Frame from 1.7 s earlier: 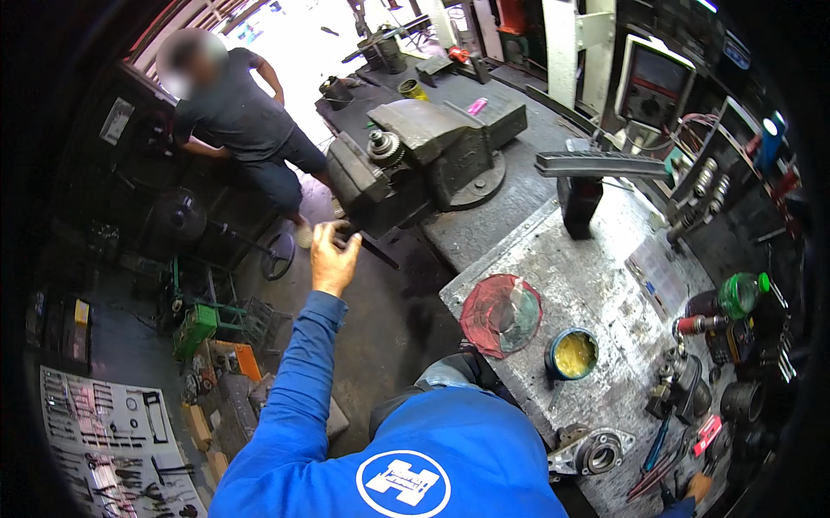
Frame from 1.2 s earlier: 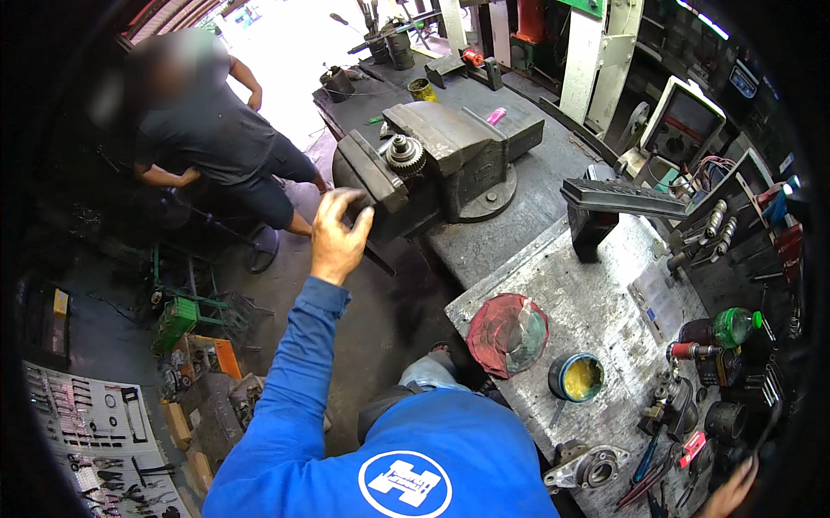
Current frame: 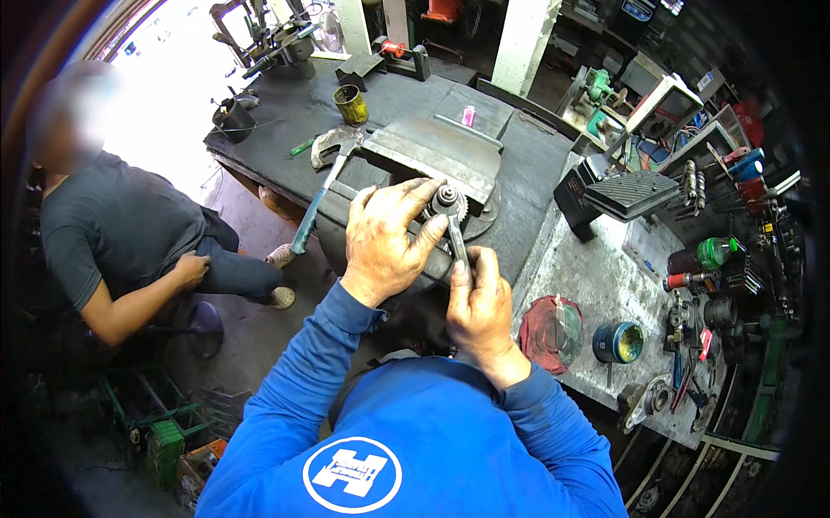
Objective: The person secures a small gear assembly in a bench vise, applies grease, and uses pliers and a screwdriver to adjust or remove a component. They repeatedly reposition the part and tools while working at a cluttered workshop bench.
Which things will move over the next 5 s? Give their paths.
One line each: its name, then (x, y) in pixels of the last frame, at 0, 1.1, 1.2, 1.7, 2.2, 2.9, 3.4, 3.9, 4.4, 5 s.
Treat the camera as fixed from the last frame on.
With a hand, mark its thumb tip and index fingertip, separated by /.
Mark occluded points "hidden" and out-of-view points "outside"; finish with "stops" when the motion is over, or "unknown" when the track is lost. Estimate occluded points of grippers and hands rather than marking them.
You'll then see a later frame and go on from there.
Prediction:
steel open-end wrench: (459, 249) (456, 274) (456, 272) (454, 265) (486, 228) (466, 200) (466, 200) (473, 245) (419, 265) (422, 250)
small metal gear assembly with shaft: (446, 202) (454, 207) (454, 205) (446, 205) (444, 206) (441, 208) (442, 210) (443, 208) (447, 203) (465, 206)
left hand: (447, 223)/(436, 181) (465, 224)/(458, 183) (466, 224)/(458, 182) (434, 236)/(441, 174) (450, 231)/(443, 185) (462, 224)/(439, 189) (467, 218)/(449, 193) (454, 236)/(441, 188) (447, 219)/(461, 188) (460, 228)/(488, 210)
right hand: (457, 265)/(463, 258) (466, 304)/(511, 266) (473, 275)/(512, 257) (442, 292)/(454, 286) (490, 244)/(492, 230) (487, 148)/(491, 162) (485, 141)/(494, 140) (489, 239)/(483, 272) (403, 263)/(403, 298) (393, 256)/(408, 281)

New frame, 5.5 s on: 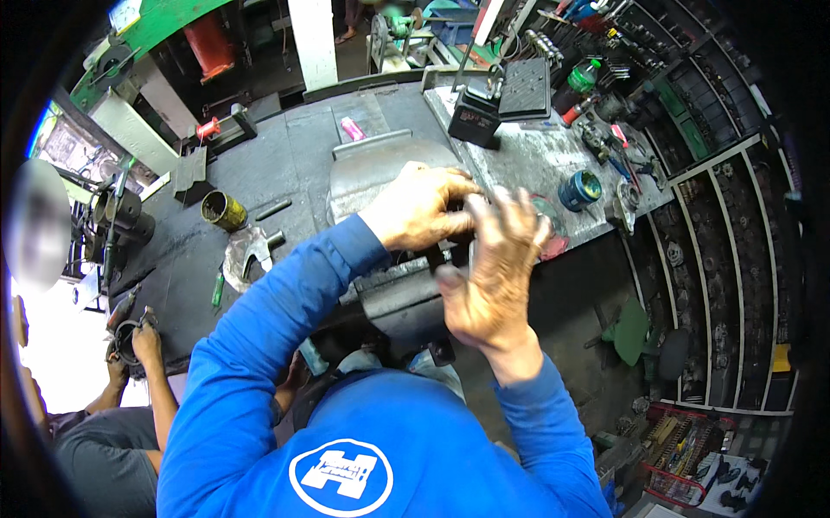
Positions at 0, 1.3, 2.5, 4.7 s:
steel open-end wrench: hidden (473, 276) (590, 340) (636, 53)
small metal gear assembly with shaft: hidden (465, 206) (433, 223) (423, 237)
left hand: (477, 229)/(479, 202) (473, 227)/(481, 191) (410, 237)/(385, 206) (425, 298)/(398, 311)
right hand: (432, 272)/(480, 191) (464, 306)/(481, 279) (588, 344)/(592, 342) (638, 52)/(637, 47)

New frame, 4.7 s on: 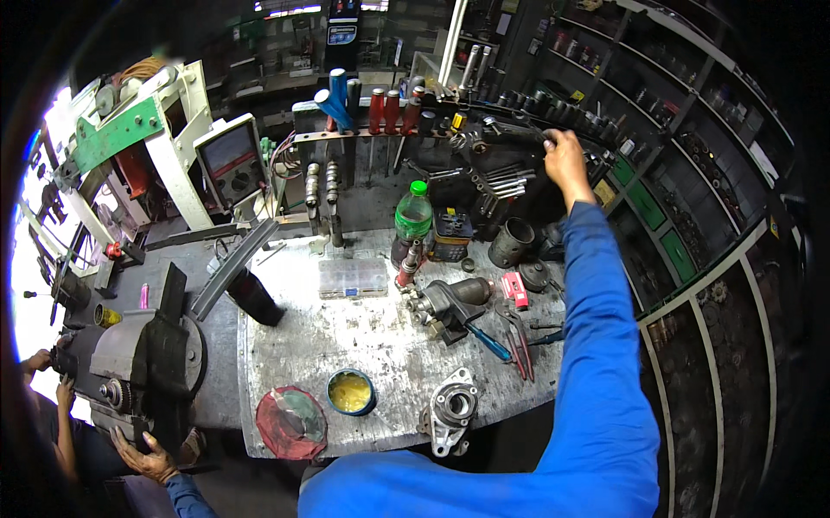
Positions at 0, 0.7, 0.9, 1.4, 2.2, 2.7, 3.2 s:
steel open-end wrench: (545, 142) (513, 125) stops
right hand: (546, 141)/(547, 132) (528, 126)/(526, 118) (526, 127)/(523, 120) (542, 120)/(540, 109) (536, 134)/(527, 124) (529, 132)/(532, 123) (540, 121)/(551, 114)

